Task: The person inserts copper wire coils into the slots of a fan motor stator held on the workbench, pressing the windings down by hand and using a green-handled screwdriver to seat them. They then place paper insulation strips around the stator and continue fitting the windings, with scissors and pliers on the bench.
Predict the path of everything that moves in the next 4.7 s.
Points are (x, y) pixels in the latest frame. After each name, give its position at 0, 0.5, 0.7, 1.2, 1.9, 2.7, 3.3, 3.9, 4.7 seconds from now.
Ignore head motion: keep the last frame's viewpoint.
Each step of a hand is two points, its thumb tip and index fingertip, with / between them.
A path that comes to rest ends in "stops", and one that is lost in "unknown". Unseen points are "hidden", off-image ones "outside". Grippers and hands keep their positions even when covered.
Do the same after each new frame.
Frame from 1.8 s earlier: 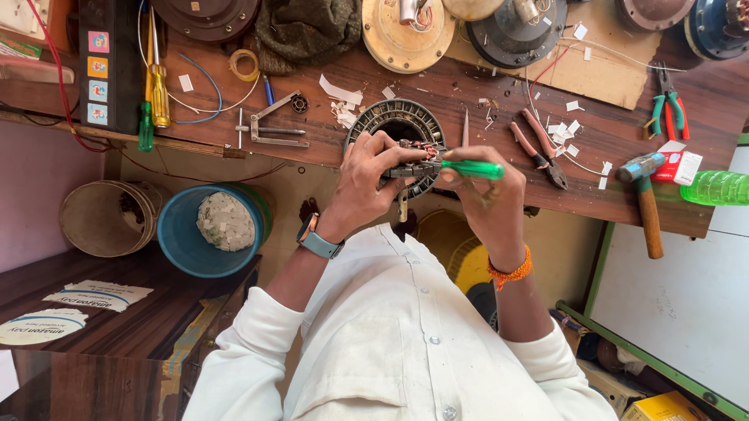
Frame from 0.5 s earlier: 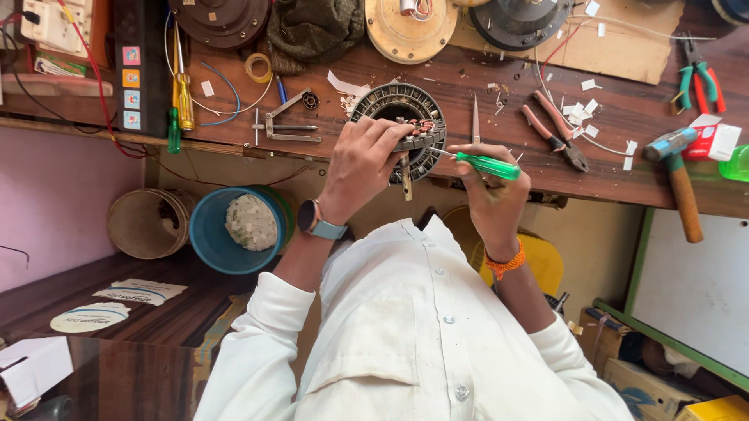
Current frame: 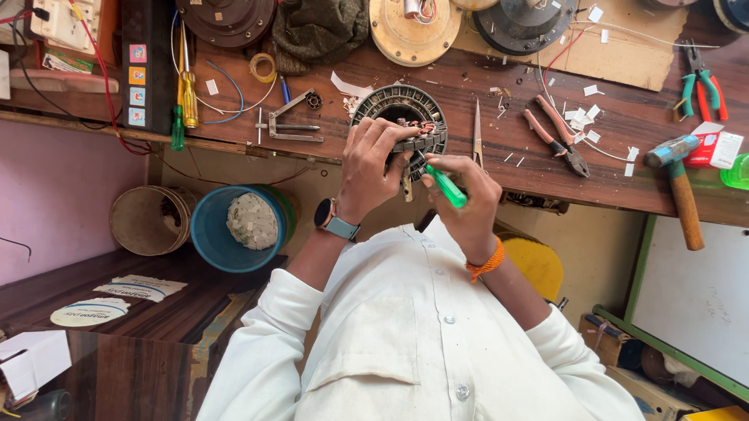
green-handled screwdriver: (440, 180) (493, 134) (470, 134) (460, 123) (479, 171) (451, 162) (440, 173) (491, 125) (449, 130)
left hand: (408, 154)/(415, 129) (417, 154)/(418, 125) (416, 155)/(418, 125) (411, 153)/(421, 123) (401, 148)/(411, 119) (407, 152)/(411, 125) (408, 148)/(413, 128) (422, 147)/(400, 129) (424, 145)/(400, 131)
right hand: (427, 175)/(436, 161) (477, 136)/(481, 124) (455, 136)/(456, 124) (440, 132)/(442, 118) (466, 172)/(469, 158) (433, 161)/(440, 145) (426, 164)/(431, 152) (476, 129)/(477, 116) (433, 134)/(430, 121)

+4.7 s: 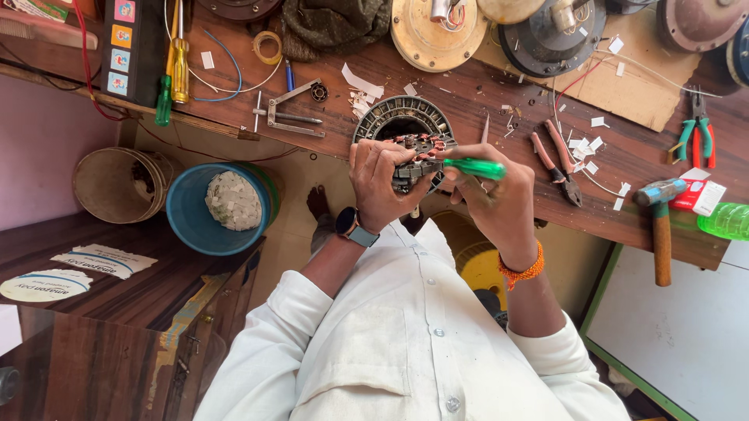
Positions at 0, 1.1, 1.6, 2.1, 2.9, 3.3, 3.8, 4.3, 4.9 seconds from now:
green-handled screwdriver: (463, 166) (480, 192) (455, 196) (455, 204) (483, 166) (474, 162) (447, 175) (525, 164) (468, 191)
left hand: (432, 171)/(410, 154) (410, 182)/(418, 149) (411, 177)/(412, 165) (414, 171)/(413, 160) (428, 169)/(407, 153) (428, 169)/(407, 152) (429, 167)/(408, 153) (403, 170)/(402, 148) (408, 177)/(414, 149)
right hand: (446, 167)/(445, 153) (465, 191)/(467, 177) (435, 194)/(439, 181) (436, 193)/(444, 182) (459, 170)/(465, 152) (453, 168)/(456, 150) (433, 175)/(431, 157) (504, 161)/(507, 148) (448, 188)/(453, 174)

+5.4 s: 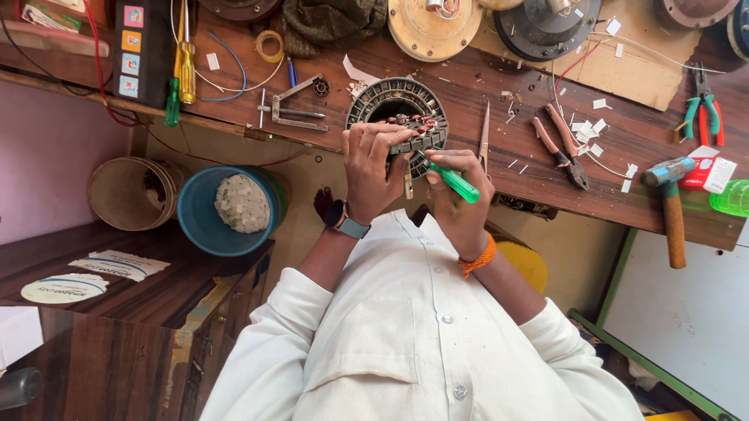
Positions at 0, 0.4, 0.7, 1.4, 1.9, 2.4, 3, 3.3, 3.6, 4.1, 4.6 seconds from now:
green-handled screwdriver: (448, 178) (456, 164) (496, 164) (480, 124) (465, 133) (441, 132) (464, 110) (505, 141) (514, 169) (467, 160) (445, 153)
left hand: (412, 148)/(409, 131) (411, 149)/(410, 130) (412, 152)/(412, 129) (426, 144)/(412, 125) (425, 143)/(410, 125) (426, 145)/(413, 130) (424, 142)/(409, 129) (404, 150)/(393, 118) (398, 141)/(398, 118) (403, 147)/(410, 121) (406, 144)/(408, 119)
right hand: (429, 166)/(435, 155) (434, 154)/(440, 145) (470, 159)/(475, 146) (461, 127)/(463, 115) (444, 137)/(447, 121) (429, 139)/(427, 123) (444, 117)/(448, 106) (486, 143)/(485, 130) (504, 168)/(502, 157) (452, 161)/(456, 146) (429, 155)/(432, 142)

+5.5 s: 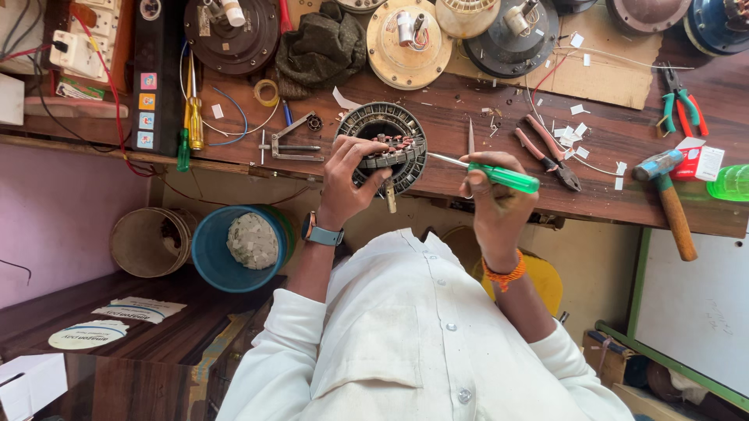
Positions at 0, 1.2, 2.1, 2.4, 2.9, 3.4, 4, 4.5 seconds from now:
green-handled screwdriver: (485, 172) (417, 148) (497, 151) (456, 166) (433, 170) (424, 185) (498, 188) (529, 186)
fan motor stator with copper coils and shaft: (385, 156) (383, 154) (375, 143) (382, 152) (383, 151) (383, 151) stops
left hand: (390, 169)/(383, 145) (406, 158)/(380, 145) (373, 161)/(378, 138) (383, 167)/(385, 136) (386, 161)/(386, 140) (390, 158)/(386, 141) (388, 162)/(384, 139) (402, 157)/(384, 140)
right hand: (467, 170)/(468, 159) (405, 156)/(406, 136) (491, 152)/(490, 142) (446, 166)/(449, 157) (421, 170)/(424, 157) (411, 178)/(416, 165) (526, 202)/(512, 186) (724, 305)/(724, 285)

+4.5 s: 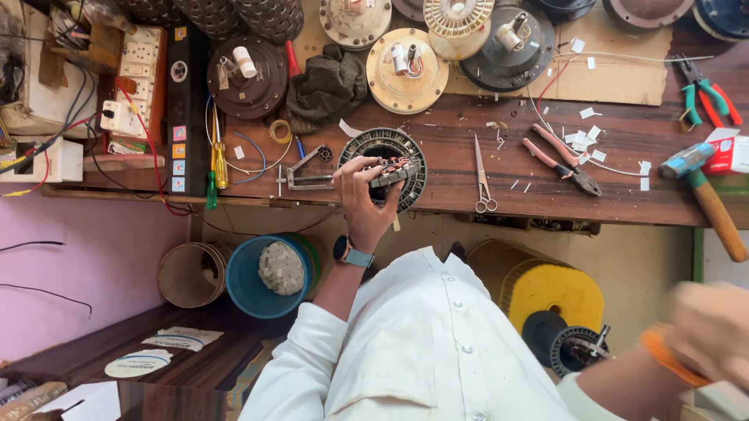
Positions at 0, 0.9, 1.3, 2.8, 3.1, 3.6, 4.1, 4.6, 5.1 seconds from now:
green-handled screwdriver: (528, 199) (597, 189) (460, 156) (426, 165) (471, 165) (427, 170) (398, 174) (425, 155) (443, 189)
left hand: (402, 181)/(381, 167) (403, 185)/(382, 171) (395, 188)/(383, 169) (396, 185)/(383, 170) (402, 187)/(393, 166) (394, 188)/(383, 166) (390, 182)/(388, 167) (392, 180)/(388, 165) (388, 190)/(387, 166)
right hand: outside (618, 185)/(592, 181) (453, 157)/(450, 152) (416, 169)/(418, 158) (460, 163)/(461, 156) (413, 173)/(416, 161) (394, 175)/(392, 162) (416, 160)/(418, 150) (428, 192)/(432, 180)

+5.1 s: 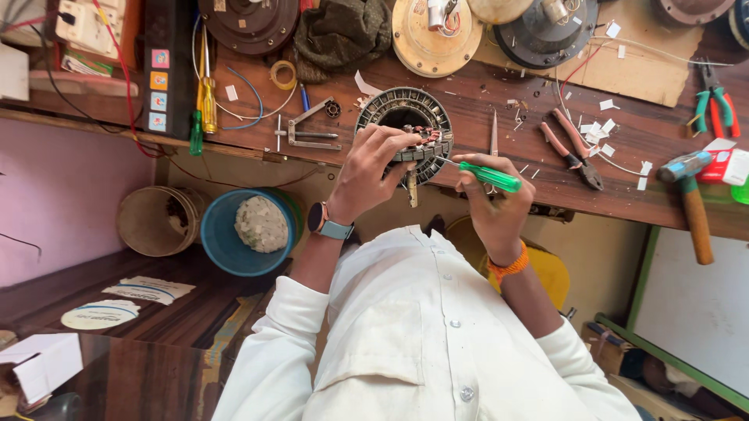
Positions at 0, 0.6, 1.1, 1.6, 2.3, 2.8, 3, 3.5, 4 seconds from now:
green-handled screwdriver: (479, 172) (474, 172) (475, 179) (462, 172) (461, 182) (540, 162) (519, 160) (466, 163) hidden
left hand: (413, 163)/(418, 138) (422, 158)/(419, 142) (406, 159)/(407, 133) (408, 166)/(419, 138) (417, 164)/(413, 136) (407, 165)/(413, 140) (398, 170)/(402, 135) (412, 172)/(416, 137) (393, 107)/(408, 114)
right hand: (459, 172)/(466, 160) (452, 170)/(454, 161) (459, 177)/(462, 166) (446, 169)/(449, 156) (455, 176)/(456, 167) (533, 157)/(533, 146) (507, 155)/(512, 150) (473, 144)/(470, 146) (478, 174)/(479, 143)

